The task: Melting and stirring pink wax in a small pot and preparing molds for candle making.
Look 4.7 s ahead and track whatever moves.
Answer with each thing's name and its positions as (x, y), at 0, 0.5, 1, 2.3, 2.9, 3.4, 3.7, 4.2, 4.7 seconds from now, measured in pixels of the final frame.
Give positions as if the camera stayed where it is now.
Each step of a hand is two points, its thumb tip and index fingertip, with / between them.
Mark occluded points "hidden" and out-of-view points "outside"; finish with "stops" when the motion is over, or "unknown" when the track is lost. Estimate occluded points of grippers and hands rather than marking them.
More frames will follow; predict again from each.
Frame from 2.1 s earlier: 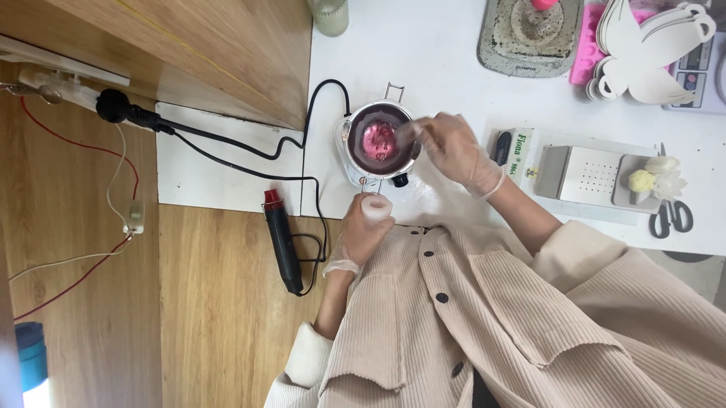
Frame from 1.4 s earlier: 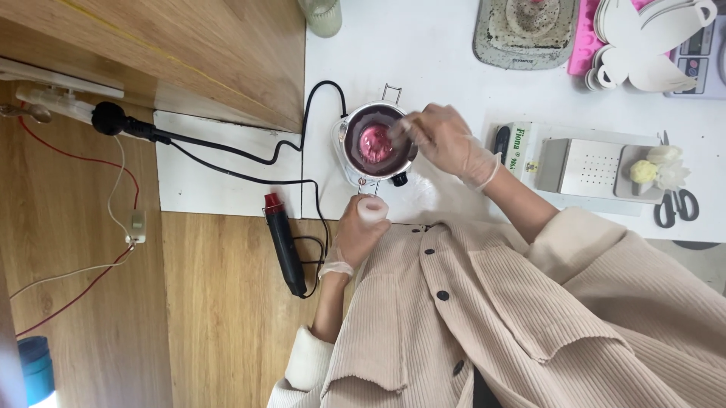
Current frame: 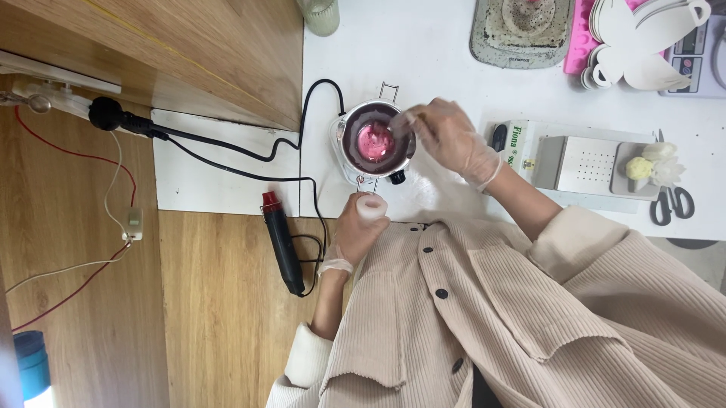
small steel melting pot: (375, 139) (376, 141) (377, 141) (381, 146) (378, 153) (375, 154) (375, 153) (376, 151) (376, 147)
translucent white silicone mold: (371, 207) (371, 209) (372, 208) (341, 197) (330, 189) (328, 189) (328, 188) stops
thin gold spoon: (398, 122) (401, 134) (402, 130) (390, 127) (386, 140) (382, 137) (384, 141) (385, 134) (391, 136)
left hand: (388, 220)/(374, 199) (387, 220)/(374, 198) (388, 220)/(375, 199) (351, 215)/(342, 193) (339, 205)/(328, 185) (338, 205)/(327, 188) (338, 203)/(330, 190) stops
right hand: (409, 116)/(404, 126) (407, 130)/(405, 135) (410, 131)/(409, 133) (391, 132)/(390, 131) (387, 140)/(384, 144) (385, 137)/(383, 144) (386, 136)/(384, 141) (388, 131)/(384, 134) (395, 133)/(393, 136)

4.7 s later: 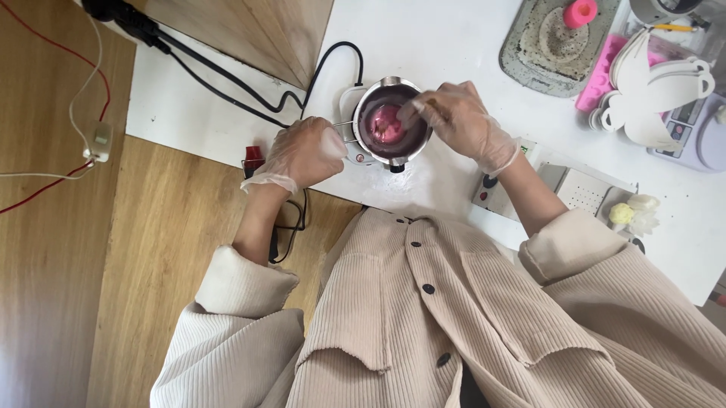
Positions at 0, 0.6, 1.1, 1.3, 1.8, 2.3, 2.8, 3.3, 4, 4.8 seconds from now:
thin gold spoon: (411, 113) (418, 118) (418, 117) (418, 117) (422, 107) (428, 104) (430, 105) (432, 108) (435, 105) (434, 112)
left hand: (338, 163)/(335, 146) (339, 162)/(333, 137) (339, 160)/(335, 137) (339, 162)/(333, 134) (338, 158)/(334, 129) (339, 158)/(334, 128) (337, 152)/(334, 126) stops
right hand: (417, 111)/(412, 115) (427, 106)/(420, 114) (426, 113)/(422, 117) (426, 111)/(423, 113) (429, 111)/(420, 117) (434, 109)/(426, 114) (437, 107)/(432, 109) (439, 109)/(432, 112) stops

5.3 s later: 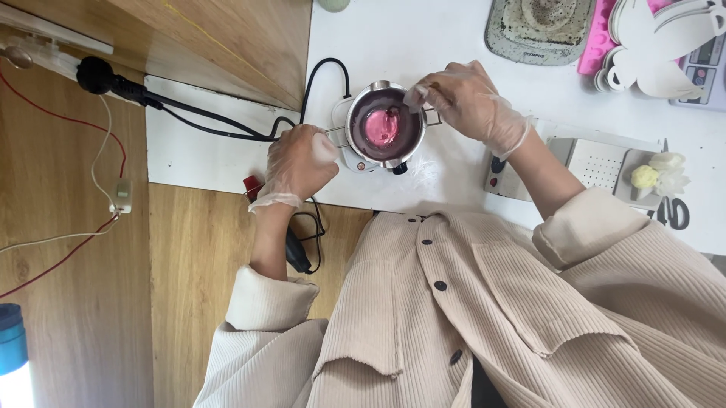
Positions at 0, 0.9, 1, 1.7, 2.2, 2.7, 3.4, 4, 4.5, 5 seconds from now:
small steel melting pot: (386, 125) (387, 123) (384, 124) (375, 115) (377, 114) (382, 116) (383, 117) (383, 115) (381, 123) (371, 119)
translucent white silicone mold: (323, 148) (324, 148) (322, 149) (320, 161) (320, 160) (323, 160) (322, 159) (324, 160) (322, 166) (318, 166)
thin gold spoon: (413, 100) (406, 104) (404, 102) (398, 93) (402, 86) (401, 100) (409, 100) (406, 98) (403, 107) (395, 104)
left hand: (330, 165)/(321, 138) (331, 164)/(323, 140) (331, 164)/(322, 139) (331, 175)/(321, 152) (331, 174)/(318, 149) (333, 174)/(321, 151) (336, 171)/(324, 155) (337, 174)/(321, 154) (333, 178)/(319, 156) (331, 178)/(316, 158)
right hand: (418, 101)/(416, 105) (409, 100)/(409, 107) (408, 100)/(407, 110) (403, 99)/(397, 107) (403, 92)/(397, 103) (410, 87)/(405, 99) (413, 92)/(407, 103) (411, 96)/(408, 93) (408, 98)/(403, 106) (401, 97)/(394, 106)

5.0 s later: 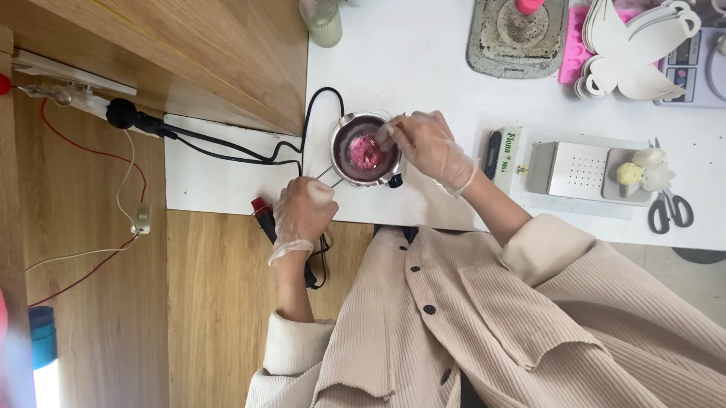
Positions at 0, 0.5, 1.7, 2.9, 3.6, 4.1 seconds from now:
translucent white silicone mold: (320, 193) (319, 195) (344, 180) (359, 168) (353, 165) (349, 163)
thin gold spoon: (385, 136) (383, 134) (415, 150) (392, 182) (383, 174) (370, 192)
left hand: (332, 203)/(318, 185) (330, 205)/(315, 188) (367, 187)/(343, 163) (383, 163)/(357, 145) (379, 158)/(344, 140) (381, 159)/(350, 139)
right hand: (390, 130)/(384, 138) (388, 128)/(384, 137) (453, 132)/(431, 141) (400, 208)/(399, 192) (387, 203)/(391, 189) (385, 209)/(373, 192)

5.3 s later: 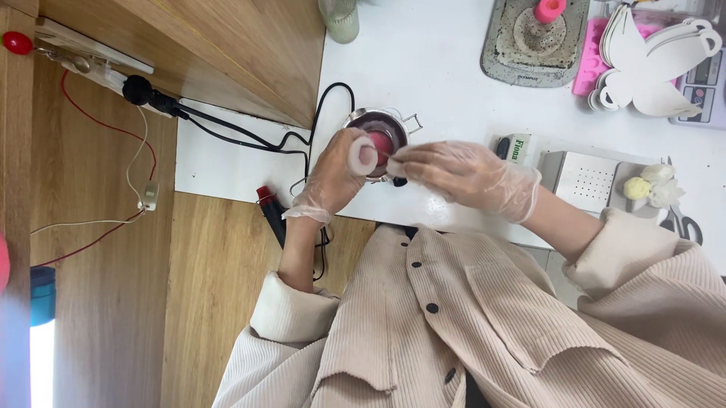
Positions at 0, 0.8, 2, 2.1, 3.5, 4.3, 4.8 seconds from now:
translucent white silicone mold: (362, 155) (376, 132) (372, 140) (367, 137) (357, 154) stops
thin gold spoon: (389, 156) (403, 138) (394, 150) (387, 157) (388, 170) (382, 164) (381, 164)
left hand: (372, 164)/(364, 137) (391, 148)/(372, 110) (388, 145)/(372, 112) (387, 146)/(367, 114) (368, 142)/(346, 130) (372, 147)/(346, 125) (372, 135)/(341, 123)
right hand: (414, 184)/(396, 171) (414, 175)/(403, 150) (404, 179)/(399, 162) (399, 183)/(397, 165) (397, 196)/(395, 177) (394, 187)/(392, 172) (400, 184)/(399, 174)

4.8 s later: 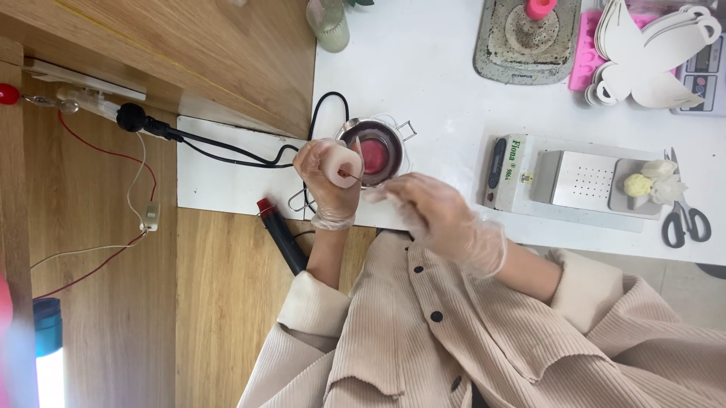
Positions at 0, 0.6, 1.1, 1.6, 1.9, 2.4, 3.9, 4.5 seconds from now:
translucent white silicone mold: (341, 167) (353, 164) (356, 160) (359, 169) (368, 160) (358, 160) stops
thin gold spoon: (366, 185) (376, 161) (379, 177) (381, 181) (394, 168) (419, 151) (427, 160) (428, 160)
left hand: (360, 150)/(325, 143) (365, 161)/(338, 142) (367, 173)/(358, 143) (367, 194)/(370, 161) (373, 168)/(372, 153) (361, 178)/(360, 141) (371, 146)/(352, 148) (373, 144)/(354, 157)
right hand: (387, 204)/(386, 193) (426, 142)/(400, 152) (401, 184)/(389, 174) (410, 201)/(390, 189) (420, 188)/(397, 174) (447, 150)/(432, 147) (428, 161)/(417, 155) (428, 162)/(416, 158)

